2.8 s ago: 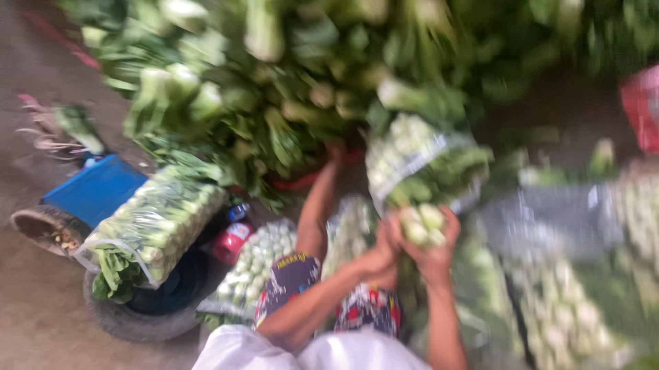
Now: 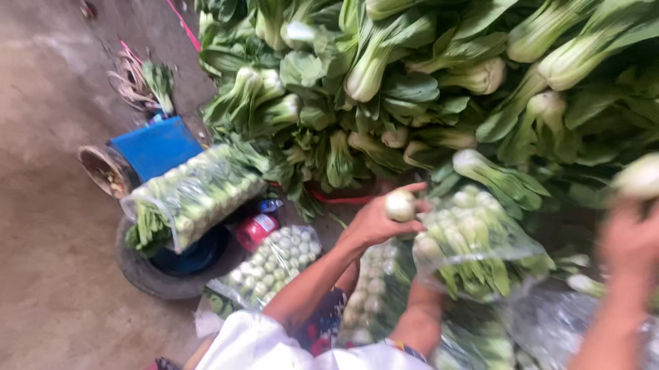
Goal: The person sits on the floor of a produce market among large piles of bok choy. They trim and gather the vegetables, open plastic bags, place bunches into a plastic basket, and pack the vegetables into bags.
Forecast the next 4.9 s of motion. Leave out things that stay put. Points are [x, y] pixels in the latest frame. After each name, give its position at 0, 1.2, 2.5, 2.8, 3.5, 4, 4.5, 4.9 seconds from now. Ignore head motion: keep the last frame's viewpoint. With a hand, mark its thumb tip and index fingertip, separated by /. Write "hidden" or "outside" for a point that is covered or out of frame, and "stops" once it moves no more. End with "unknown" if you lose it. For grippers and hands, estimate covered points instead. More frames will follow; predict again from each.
clear bag packed with bok choy: [477, 245] [446, 260] [461, 239] [401, 245] [303, 243] [303, 256] [310, 245] [296, 247]
left hand: [421, 229]/[423, 190] [476, 289]/[490, 281] [385, 240]/[386, 236] [298, 248]/[303, 242] [249, 283]/[263, 289] [268, 293]/[277, 296] [271, 277]/[283, 286] [263, 273]/[271, 281]

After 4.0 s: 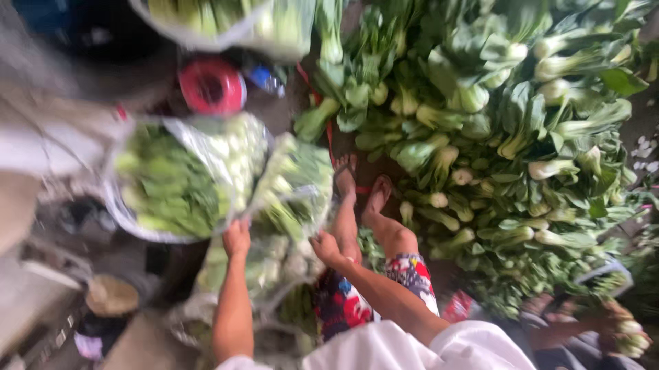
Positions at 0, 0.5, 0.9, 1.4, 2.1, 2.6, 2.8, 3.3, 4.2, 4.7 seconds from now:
clear bag packed with bok choy: [292, 187] [300, 180] [294, 174] [322, 138] [322, 138] [322, 138] [307, 125] [319, 121] [350, 204] [379, 246]
left hand: [249, 204]/[244, 210] [264, 191]/[256, 202] [267, 183]/[255, 192] [229, 154]/[225, 146] [213, 29]/[207, 24] [301, 42]/[285, 51] [299, 42]/[282, 48] outside [343, 149]/[331, 143] [376, 188]/[368, 188]
right hand: [297, 228]/[308, 231] [329, 209]/[335, 205] [543, 38]/[548, 28] [556, 37]/[553, 32] [378, 218]/[376, 224] [383, 111]/[375, 117] [348, 79]/[364, 91] [344, 144]/[336, 142] [304, 270]/[308, 259] [348, 305]/[350, 294]

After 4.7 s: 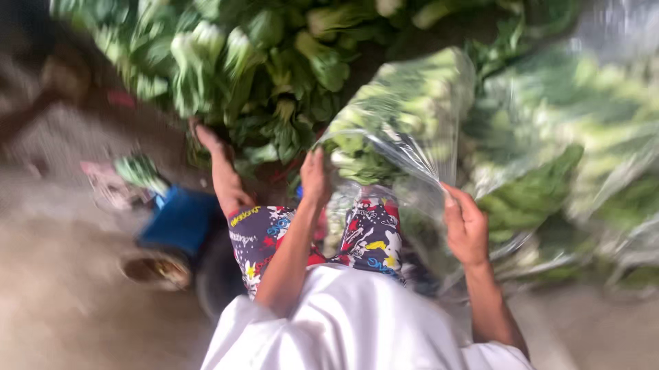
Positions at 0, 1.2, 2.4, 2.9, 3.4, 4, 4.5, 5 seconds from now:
clear bag packed with bok choy: [399, 123] [250, 193] stops
red and clear plastic wrapper: hidden hidden hidden hidden hidden hidden outside [71, 10]
left hand: [320, 145]/[327, 145] [281, 237]/[288, 236] [277, 236]/[290, 240] [142, 45]/[91, 36] outside outside outside outside
right hand: [447, 201]/[442, 187] [215, 215]/[213, 210] [421, 132]/[439, 132] [387, 156]/[383, 159] [408, 147]/[404, 147] [425, 146]/[420, 146] [424, 153]/[420, 151] [419, 161]/[415, 158]

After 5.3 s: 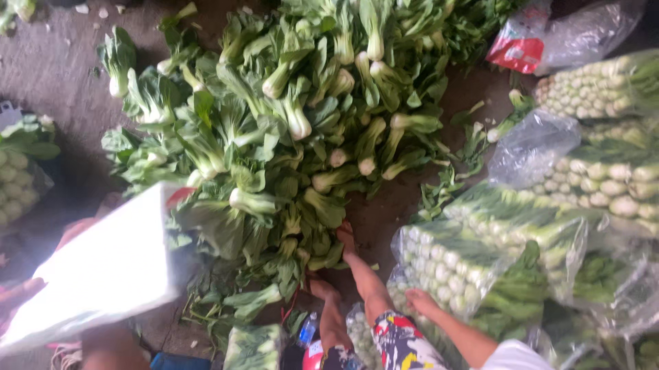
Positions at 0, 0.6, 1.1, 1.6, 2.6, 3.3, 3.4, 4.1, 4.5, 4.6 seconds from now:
folded stack of white plastic bags: [101, 265] [376, 279] [442, 191] [494, 151] [413, 105] [389, 110] [393, 116] [403, 156] [398, 183] [397, 183]
red and clear plastic wrapper: [177, 200] [358, 349] [390, 286] [426, 251] [369, 169] [367, 168] [382, 171] [398, 210] [394, 215] [395, 217]
left hand: [111, 214]/[111, 217] [342, 293]/[344, 300] [390, 248]/[387, 263] [419, 226]/[414, 228] [372, 125]/[361, 124] [371, 125]/[371, 123] [390, 151]/[386, 141] [362, 212]/[349, 209] [365, 222]/[358, 207] [371, 222]/[367, 203]
right hand: [398, 288]/[395, 287] [345, 308]/[350, 289] [387, 252]/[380, 264] [420, 231]/[409, 234] [370, 141]/[369, 143] [371, 146]/[370, 144] [386, 145]/[387, 143] [428, 204]/[435, 199] [404, 205]/[404, 201] [407, 205]/[408, 202]

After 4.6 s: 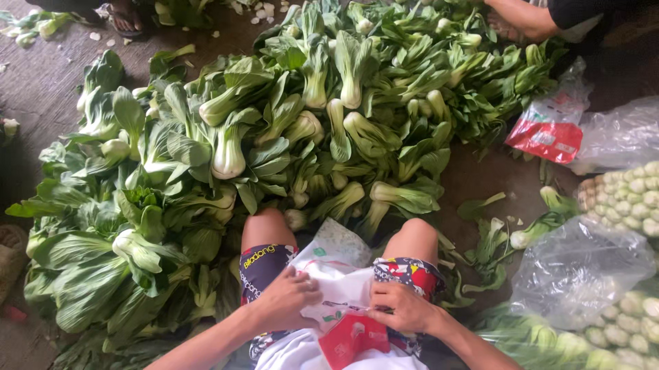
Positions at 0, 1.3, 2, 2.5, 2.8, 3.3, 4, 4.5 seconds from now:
folded stack of white plastic bags: [334, 272] [330, 284] [327, 250] [325, 221] [322, 202] [342, 201] [297, 200] [270, 206]
red and clear plastic wrapper: [350, 331] [335, 343] [326, 311] [299, 289] [320, 266] [308, 273] [341, 320] [339, 275]
left hand: [315, 330]/[317, 299] [276, 360]/[288, 316] [316, 269]/[299, 267] [322, 238]/[303, 238] [346, 264]/[340, 226] [322, 215]/[302, 177] [256, 204]/[259, 202] [224, 220]/[230, 216]
right hand: [372, 316]/[375, 311] [391, 316]/[395, 327] [382, 248]/[379, 258] [350, 273]/[356, 253] [372, 219]/[373, 220] [350, 262]/[363, 262] outside outside

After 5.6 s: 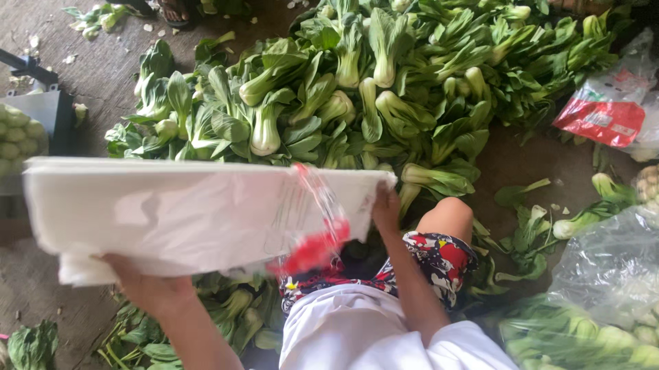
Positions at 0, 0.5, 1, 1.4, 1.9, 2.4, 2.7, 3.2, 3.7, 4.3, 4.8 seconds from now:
folded stack of white plastic bags: [196, 218] [247, 235] [238, 237] [295, 227] [573, 187] [607, 218] [603, 239] [561, 247] stops
red and clear plastic wrapper: [312, 231] [416, 202] [504, 176] [630, 140] stops
empty clear plastic bag: hidden hidden hidden hidden hidden hidden [610, 252] [620, 225] [405, 212] [381, 185] [334, 207]
left hand: [110, 258]/[107, 230] [132, 267]/[151, 255] [155, 257]/[158, 246] [263, 253]/[269, 216] [463, 210]/[448, 184] [538, 175]/[547, 169] [548, 195]/[552, 194] [465, 158]/[453, 152] [332, 190]/[310, 191] [231, 194]/[231, 193] [173, 213]/[180, 206]
right hand: [378, 179]/[369, 191] [520, 185]/[517, 189] unknown

